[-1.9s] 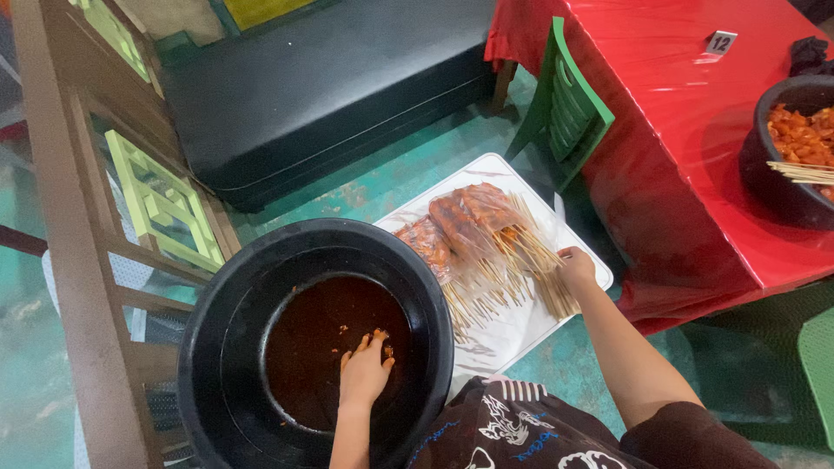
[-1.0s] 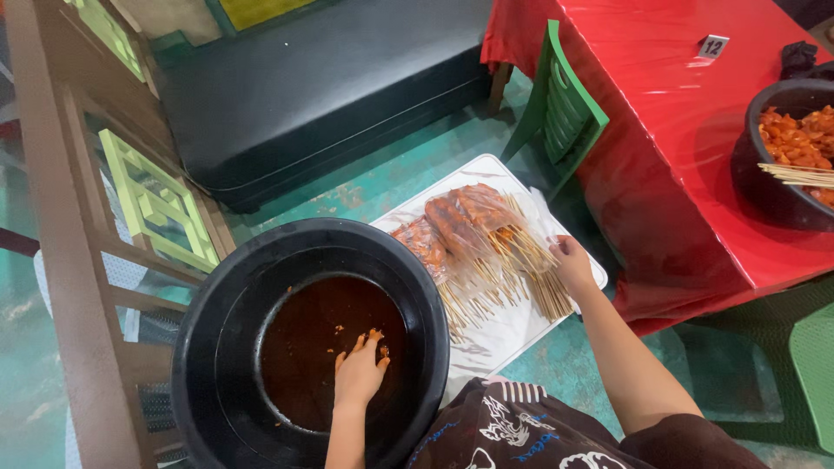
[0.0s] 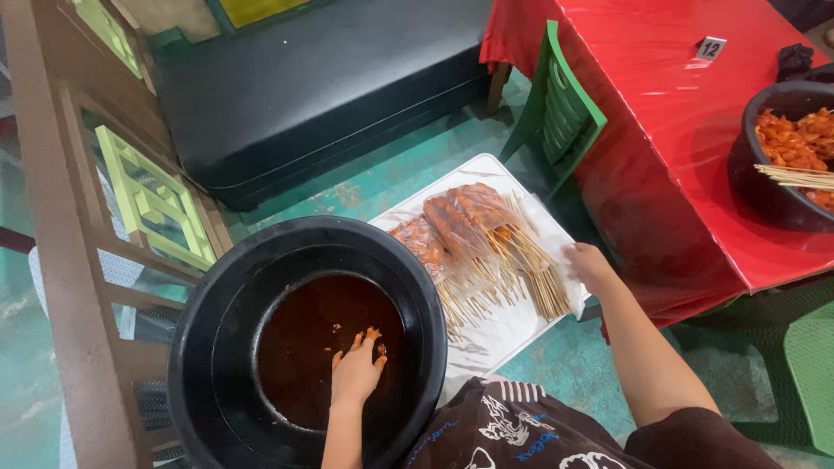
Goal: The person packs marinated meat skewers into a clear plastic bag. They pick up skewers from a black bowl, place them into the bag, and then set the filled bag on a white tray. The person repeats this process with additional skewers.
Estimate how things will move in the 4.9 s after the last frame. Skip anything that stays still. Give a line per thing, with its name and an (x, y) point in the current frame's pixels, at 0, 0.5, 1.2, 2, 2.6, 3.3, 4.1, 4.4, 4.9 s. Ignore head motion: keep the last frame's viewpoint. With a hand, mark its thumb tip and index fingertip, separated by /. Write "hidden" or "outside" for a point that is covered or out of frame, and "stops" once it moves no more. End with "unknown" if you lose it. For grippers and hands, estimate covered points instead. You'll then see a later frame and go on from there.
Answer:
clear plastic bag: (558, 254) (575, 270) (540, 170) (373, 293) (341, 303) (357, 330) (358, 323) (346, 319) (306, 349)
left hand: (381, 356)/(374, 331) (385, 354)/(376, 330) (368, 335)/(357, 314) (370, 323)/(374, 322) (320, 322)/(327, 314) (337, 316)/(340, 315) (321, 368)/(334, 348) (296, 385)/(308, 343) (274, 401)/(246, 356)
right hand: (559, 246)/(557, 250) (574, 251)/(564, 258) (572, 160)/(552, 161) (384, 278)/(375, 268) (383, 291)/(383, 281) (364, 332)/(341, 262) (402, 311)/(385, 276) (402, 310)/(377, 252) (359, 339)/(325, 321)

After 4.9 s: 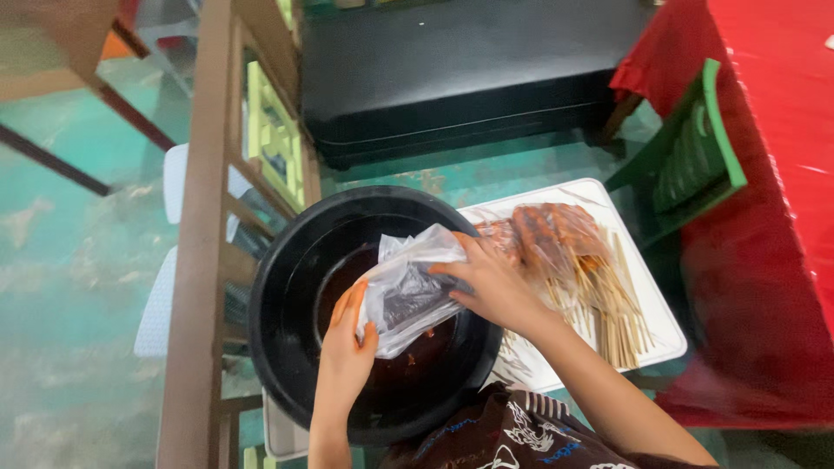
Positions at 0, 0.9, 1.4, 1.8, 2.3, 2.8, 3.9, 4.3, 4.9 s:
clear plastic bag: (409, 289) (376, 306) (449, 271) (544, 263) (624, 254) (659, 255) (669, 263) (671, 263) (661, 263)
left hand: (371, 322)/(362, 276) (336, 345)/(340, 299) (401, 299)/(407, 253) (479, 283)/(509, 236) (552, 258)/(597, 218) (572, 255)/(617, 241) (583, 267)/(634, 236) (601, 265)/(642, 222) (597, 258)/(638, 246)
right hand: (454, 298)/(431, 271) (414, 283)/(402, 267) (511, 271)/(487, 240) (587, 287)/(592, 241) (679, 299)/(669, 255) (725, 313)/(732, 250) (723, 315)/(749, 254) (710, 320)/(732, 261) (670, 298)/(714, 280)

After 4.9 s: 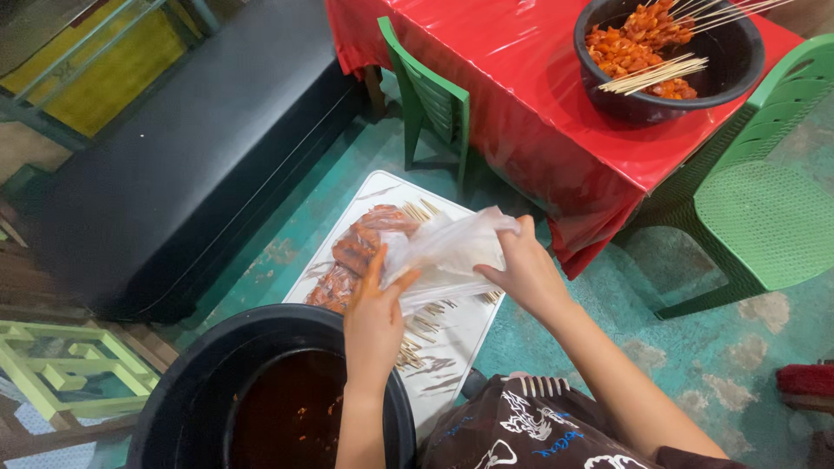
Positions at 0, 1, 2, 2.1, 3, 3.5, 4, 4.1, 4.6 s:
clear plastic bag: (447, 255) (356, 194) (257, 214) (259, 205) (437, 224) (404, 230) (386, 234) (384, 236) (331, 240)
left hand: (395, 298)/(415, 264) (339, 275)/(331, 248) (241, 312)/(210, 266) (240, 309)/(204, 260) (401, 273)/(382, 236) (374, 271)/(352, 238) (356, 279)/(333, 248) (355, 279)/(331, 249) (310, 288)/(280, 261)
right hand: (478, 269)/(494, 232) (448, 217)/(429, 190) (404, 302)/(407, 277) (413, 296)/(408, 278) (496, 248)/(493, 248) (484, 288)/(478, 270) (458, 255)/(461, 246) (453, 265)/(455, 257) (475, 244)/(471, 242)

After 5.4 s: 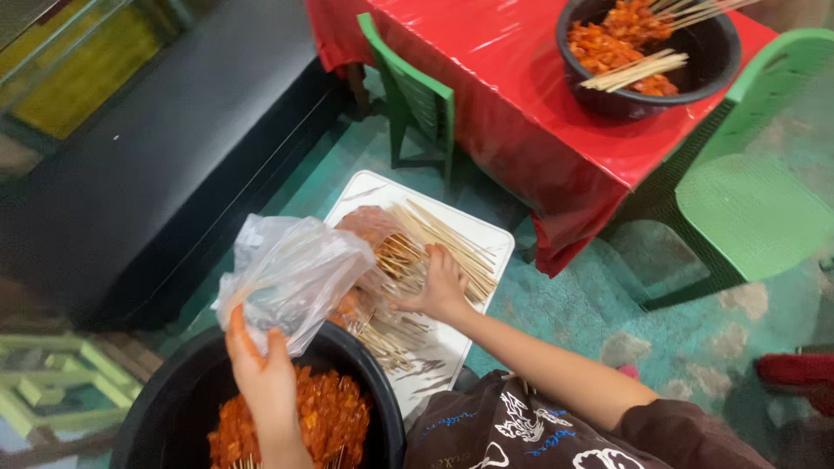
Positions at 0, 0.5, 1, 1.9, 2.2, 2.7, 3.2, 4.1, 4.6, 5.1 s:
clear plastic bag: (292, 278) (232, 336) outside outside outside outside outside outside outside outside
large black marinade bowl: (261, 419) (261, 419) (261, 419) outside outside outside outside outside stops
left hand: (274, 330)/(238, 304) (222, 393)/(182, 370) outside outside outside outside outside outside outside outside
right hand: (391, 309)/(430, 248) (422, 275)/(461, 239) (409, 298)/(428, 252) (300, 402)/(289, 358) (269, 362)/(244, 334) (234, 350)/(207, 329) (280, 355)/(251, 329) (206, 457)/(171, 460) (157, 448)/(153, 449) (231, 459)/(238, 446)

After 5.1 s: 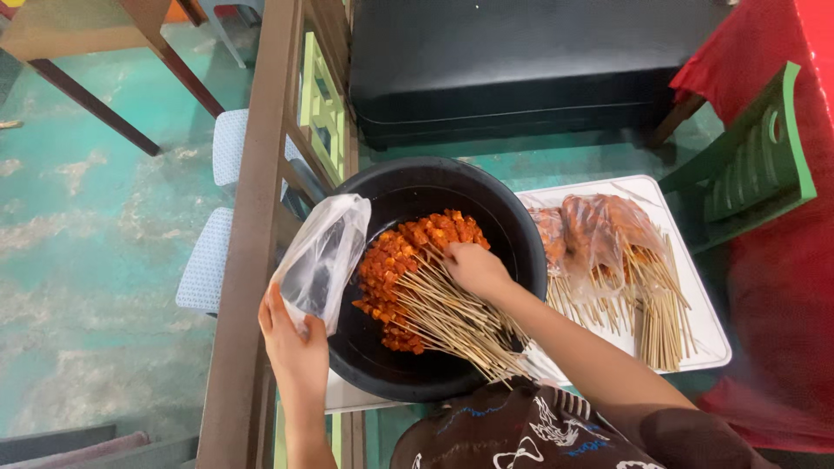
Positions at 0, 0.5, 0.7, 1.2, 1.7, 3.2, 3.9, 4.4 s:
clear plastic bag: (323, 258) (349, 262) (372, 271) (363, 282) (347, 306) (361, 314) stops
marinated meat skewer: (446, 258) (452, 259) (427, 274) (410, 283) (411, 303) (407, 347) stops
marinated meat skewer: hidden hidden hidden hidden hidden (426, 269) (412, 327) hidden
left hand: (307, 314)/(270, 277) (340, 315)/(317, 265) (357, 315)/(344, 257) (368, 320)/(353, 261) (296, 337)/(281, 280) (321, 330)/(311, 284) (329, 338)/(317, 288) (332, 338)/(321, 288)
right hand: (447, 260)/(450, 257) (489, 279)/(495, 280) (451, 292)/(455, 290) (419, 295)/(422, 265) (410, 288)/(420, 286) (430, 286)/(435, 281) (454, 339)/(438, 327) (418, 308)/(422, 308)

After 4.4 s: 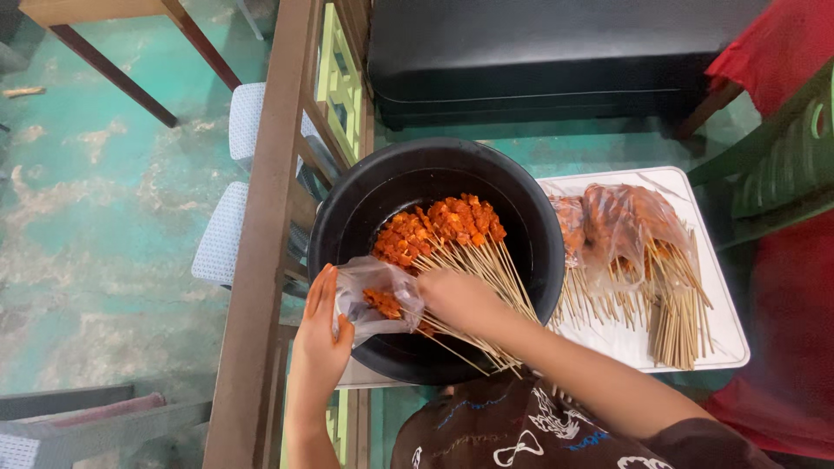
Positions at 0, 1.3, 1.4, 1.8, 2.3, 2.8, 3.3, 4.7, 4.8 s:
clear plastic bag: (375, 298) (374, 300) (372, 298) (360, 294) (369, 250) (401, 265) (408, 263) stops
marinated meat skewer: (424, 278) (422, 321) (403, 316) hidden hidden hidden hidden hidden hidden
left hand: (341, 318)/(332, 268) (341, 320)/(334, 269) (348, 321)/(342, 270) (327, 316)/(324, 263) (323, 289)/(311, 233) (351, 306)/(359, 255) (362, 304)/(367, 251) (362, 299)/(363, 245) (361, 297)/(363, 243)
right hand: (429, 293)/(433, 293) (443, 330)/(452, 327) (411, 323)/(417, 320) (386, 290)/(401, 262) (423, 220)/(412, 210) (470, 225)/(478, 224) (485, 247)/(497, 246) (477, 261)/(481, 260) (500, 240)/(511, 242)

